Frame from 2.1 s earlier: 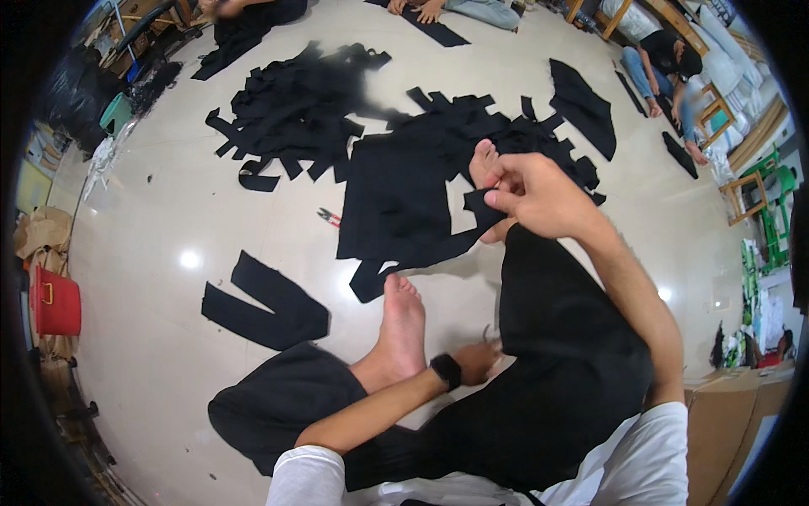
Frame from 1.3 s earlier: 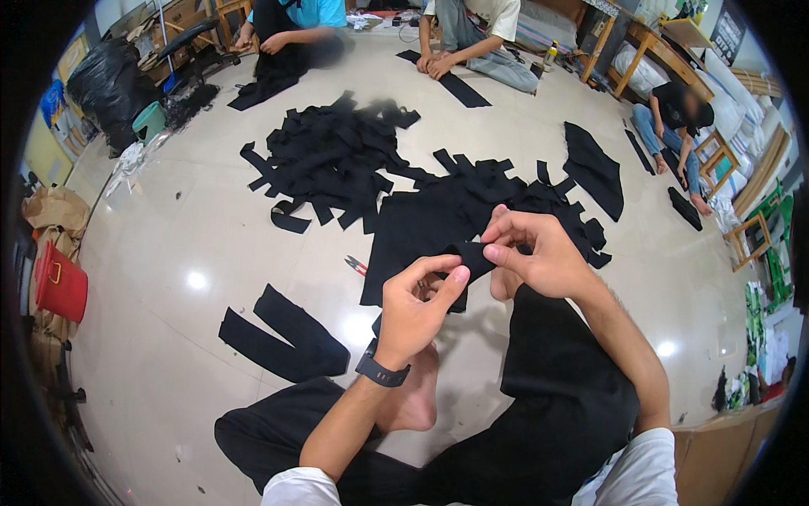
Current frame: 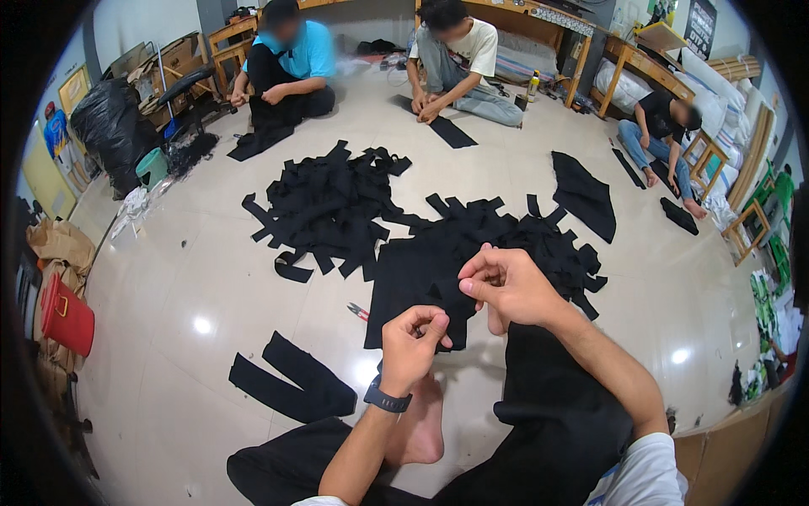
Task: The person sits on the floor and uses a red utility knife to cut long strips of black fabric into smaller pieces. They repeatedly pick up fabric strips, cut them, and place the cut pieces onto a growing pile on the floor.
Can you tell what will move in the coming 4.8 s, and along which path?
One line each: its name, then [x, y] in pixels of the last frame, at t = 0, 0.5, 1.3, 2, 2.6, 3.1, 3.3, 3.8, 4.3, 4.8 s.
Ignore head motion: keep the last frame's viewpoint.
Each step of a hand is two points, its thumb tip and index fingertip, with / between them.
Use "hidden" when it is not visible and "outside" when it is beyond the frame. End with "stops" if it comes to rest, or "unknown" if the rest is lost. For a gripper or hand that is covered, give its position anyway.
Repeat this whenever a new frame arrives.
narrow black fabric strip: [453, 307] [443, 302] [515, 184] hidden hidden hidden hidden hidden hidden hidden
wide long black fabric strip: [329, 397] [329, 397] [329, 397] [329, 397] [329, 397] [329, 397] [329, 397] [329, 397] [334, 387] [318, 365]
left hand: [445, 315]/[446, 316] [437, 308]/[440, 314] [430, 358]/[429, 359] [428, 394]/[425, 395] [465, 248]/[482, 246] [478, 246]/[489, 246] [469, 268]/[479, 268] [396, 452]/[401, 448] [331, 392]/[308, 362] [313, 359]/[299, 344]
right hand: [464, 285]/[465, 282] [457, 282]/[459, 278] [574, 136]/[576, 131] [576, 385]/[575, 385] [567, 384]/[563, 375] [516, 484]/[512, 484] [580, 426]/[575, 421] [584, 384]/[577, 379] [516, 317]/[505, 326] [491, 385]/[503, 377]

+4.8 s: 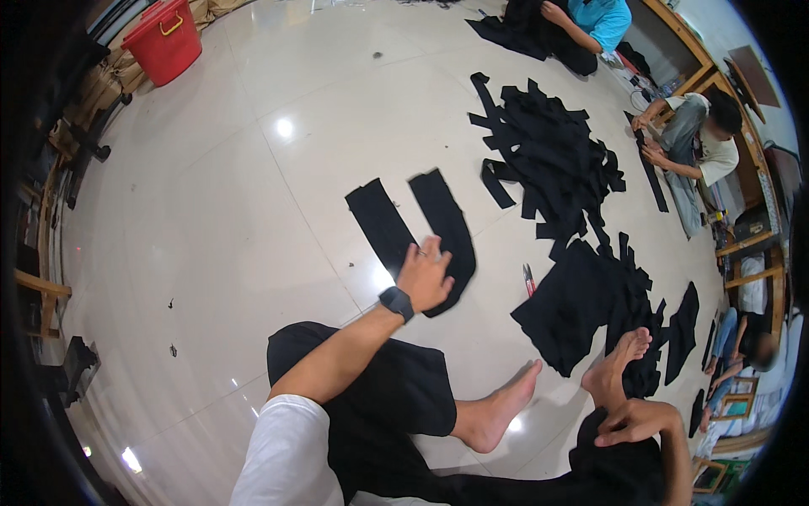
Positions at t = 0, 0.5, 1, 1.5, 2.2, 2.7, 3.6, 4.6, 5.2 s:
wide long black fabric strip: [447, 288] [450, 316] [450, 315] [458, 244] [436, 242] [427, 246] [425, 257] [427, 261] [427, 251]
red thread snips: [528, 280] [528, 280] [528, 280] [528, 280] [528, 280] [528, 280] [528, 280] [523, 279] [483, 303]
left hand: [451, 280]/[447, 254] [434, 253]/[435, 226] [418, 267]/[403, 244] [401, 218]/[374, 198] [384, 225]/[359, 186] [379, 201]/[357, 161] [380, 193]/[361, 153] [411, 244]/[396, 216] [405, 229]/[386, 199]
right hand: [601, 436]/[604, 434] [486, 229]/[493, 208] [553, 238]/[560, 243] [586, 292]/[589, 304] [498, 332]/[515, 328] [507, 344]/[503, 341] [479, 373]/[478, 366] [518, 290]/[522, 288] [484, 300]/[480, 308]

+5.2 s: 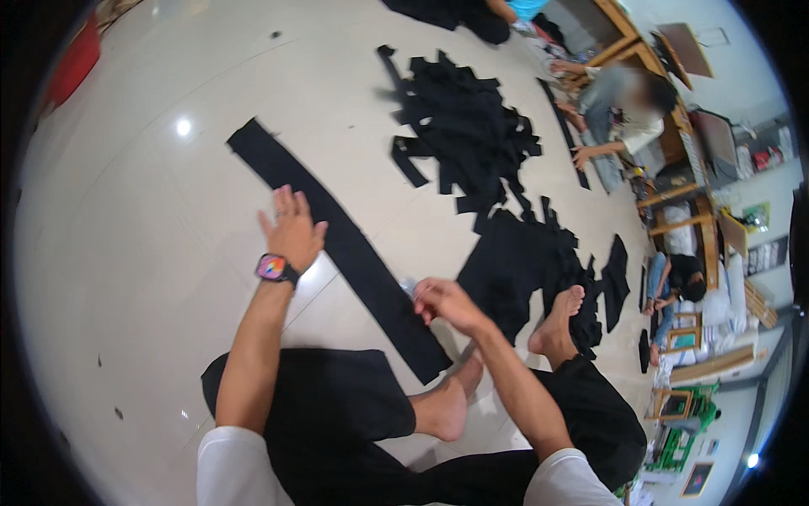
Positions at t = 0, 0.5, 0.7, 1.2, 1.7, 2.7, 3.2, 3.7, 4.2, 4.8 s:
wide long black fabric strip: [344, 245] [350, 241] [347, 244] hidden hidden [357, 243] [369, 240] stops
red thread snips: [413, 292] [361, 232] [353, 232] [355, 237] [354, 237] [420, 232] stops
left hand: [318, 225]/[294, 194] [343, 263]/[309, 197] [344, 265]/[309, 197] unknown
right hand: [414, 290]/[411, 298] [367, 242]/[365, 228] [363, 241]/[360, 230] [367, 236]/[366, 231] [367, 240]/[369, 236] [367, 225]/[371, 222] [373, 223]/[377, 218] [381, 225]/[382, 220] [373, 233]/[376, 229] [372, 249]/[374, 244]

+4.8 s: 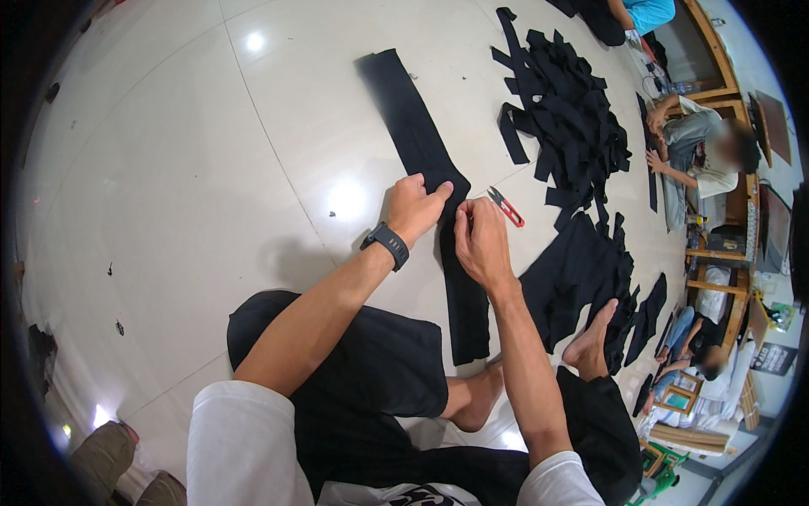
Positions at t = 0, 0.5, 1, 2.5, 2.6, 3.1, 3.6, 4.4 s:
wide long black fabric strip: [453, 205] [451, 210] [439, 203] [448, 237] [453, 239] [427, 234] [446, 246] [439, 242]
left hand: [449, 185]/[432, 200] [438, 184]/[429, 188] [421, 156]/[409, 174] [418, 182]/[409, 131] [421, 180]/[408, 122] [412, 200]/[395, 123] [394, 171]/[393, 133] [390, 168]/[389, 128]
right hand: [461, 215]/[464, 211] [470, 197]/[468, 193] [498, 262]/[494, 266] [491, 331]/[491, 345] [498, 359]/[501, 369] [532, 305]/[511, 288] [520, 346]/[525, 357] [578, 428]/[580, 442]

